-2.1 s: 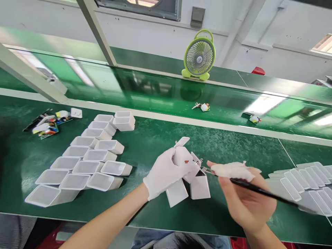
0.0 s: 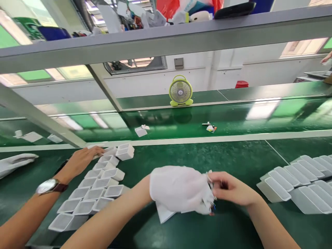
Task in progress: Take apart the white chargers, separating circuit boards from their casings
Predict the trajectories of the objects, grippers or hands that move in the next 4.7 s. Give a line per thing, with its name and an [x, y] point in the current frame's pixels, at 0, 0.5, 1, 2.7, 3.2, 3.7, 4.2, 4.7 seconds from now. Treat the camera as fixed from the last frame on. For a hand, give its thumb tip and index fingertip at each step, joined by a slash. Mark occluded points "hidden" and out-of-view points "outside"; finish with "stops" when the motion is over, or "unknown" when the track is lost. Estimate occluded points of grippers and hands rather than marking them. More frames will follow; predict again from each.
metal tweezers: [220, 185] [217, 191] [215, 195] hidden [170, 124] [169, 132] [153, 142] [120, 149]
circuit board with plug cap: [211, 128] [211, 128] [211, 128] [211, 128] [162, 128] [165, 137] [174, 155] hidden
row of white casings: hidden hidden [298, 181] [139, 159] [136, 160] stops
cluster of white casings: [93, 188] [93, 188] [93, 188] [93, 188] [93, 188] [93, 188] [93, 188] [91, 181]

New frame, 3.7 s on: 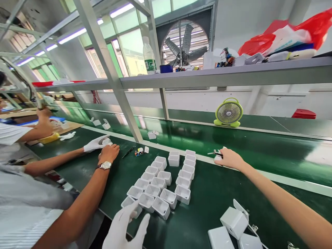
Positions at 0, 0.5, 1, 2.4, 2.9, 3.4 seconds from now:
metal tweezers: [216, 154] [204, 160] [171, 157] [171, 141] [174, 148] [175, 149]
circuit board with plug cap: [218, 159] [231, 185] stops
cluster of white casings: [148, 183] [148, 183] [148, 179] [156, 169] [157, 168] [160, 165]
left hand: [143, 211]/[138, 204] [157, 199]/[157, 196] [129, 204]/[123, 199] [151, 154]/[155, 153] [153, 195]/[136, 172] [159, 182]/[143, 165]
right hand: [216, 161]/[220, 159] [202, 163]/[203, 162] [170, 161]/[173, 158] [169, 147]/[171, 143] [173, 153]/[175, 150] [174, 153]/[176, 150]

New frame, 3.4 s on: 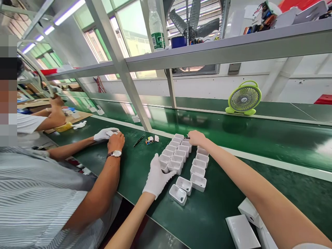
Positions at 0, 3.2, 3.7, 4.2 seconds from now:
metal tweezers: [187, 138] outside outside [302, 154]
circuit board with plug cap: hidden outside outside [318, 155]
cluster of white casings: [173, 154] [182, 154] stops
right hand: [186, 142]/[188, 139] outside [320, 174]/[323, 171] [297, 159]/[301, 155]

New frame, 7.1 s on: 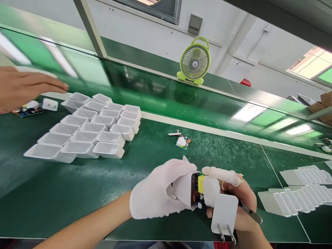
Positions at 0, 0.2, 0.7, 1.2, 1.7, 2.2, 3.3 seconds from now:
metal tweezers: [245, 207] [244, 208] [241, 209] [240, 212] [240, 215] [223, 210] [218, 196]
circuit board with plug cap: [206, 190] [206, 190] [204, 191] [204, 191] [203, 191] [194, 189] [186, 201]
white charger casing: [185, 190] [185, 190] [184, 191] [185, 191] [184, 191] [190, 192] [180, 200]
right hand: [203, 204]/[209, 182] [204, 203]/[211, 190] [204, 204]/[211, 194] unknown

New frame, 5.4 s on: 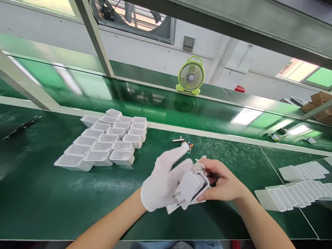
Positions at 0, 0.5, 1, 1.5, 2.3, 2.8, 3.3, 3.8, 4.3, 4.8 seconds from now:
metal tweezers: [212, 176] [222, 194] [222, 198] [219, 196] hidden hidden hidden hidden hidden hidden
circuit board with plug cap: [197, 183] [201, 184] [202, 181] [202, 179] [204, 140] [204, 118] stops
white charger casing: [196, 185] [200, 185] [201, 182] [201, 180] [204, 140] [204, 119] stops
white charger casing: [122, 157] [122, 157] [122, 157] [122, 157] [122, 157] [127, 149] [133, 140] [159, 156] [190, 177] [188, 182]
left hand: [191, 180]/[191, 155] [187, 176]/[183, 147] [188, 187]/[195, 180] [187, 182]/[195, 178] [180, 164]/[173, 139] [142, 150]/[130, 150] [143, 154]/[144, 156] [164, 163]/[156, 153] [186, 187]/[192, 165] [194, 193]/[197, 166]
right hand: [194, 200]/[195, 183] [197, 182]/[205, 185] [203, 180]/[212, 188] [202, 179]/[209, 186] [201, 145]/[205, 140] [193, 139]/[197, 135] [198, 148]/[191, 143] [187, 154]/[189, 146] unknown

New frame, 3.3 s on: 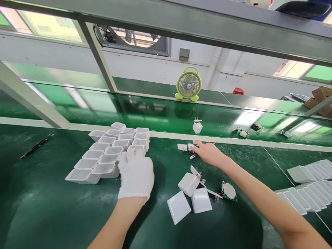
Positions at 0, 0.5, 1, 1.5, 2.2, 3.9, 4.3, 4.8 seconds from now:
metal tweezers: hidden hidden hidden hidden [235, 196] [231, 189] [233, 167] [216, 185]
circuit board with plug cap: [192, 151] [190, 155] hidden hidden [202, 182] [196, 179] [178, 164] [173, 169]
white charger casing: [136, 151] [162, 164] [191, 182] [190, 186] [191, 188] [193, 182] [178, 165] [177, 168]
left hand: [146, 163]/[147, 165] [167, 171]/[159, 161] [190, 195]/[194, 171] [199, 200]/[198, 172] [197, 200]/[199, 175] [196, 193]/[198, 183] [190, 173]/[182, 167] [191, 173]/[180, 172]
right hand: [201, 154]/[192, 149] [189, 160]/[191, 152] unknown

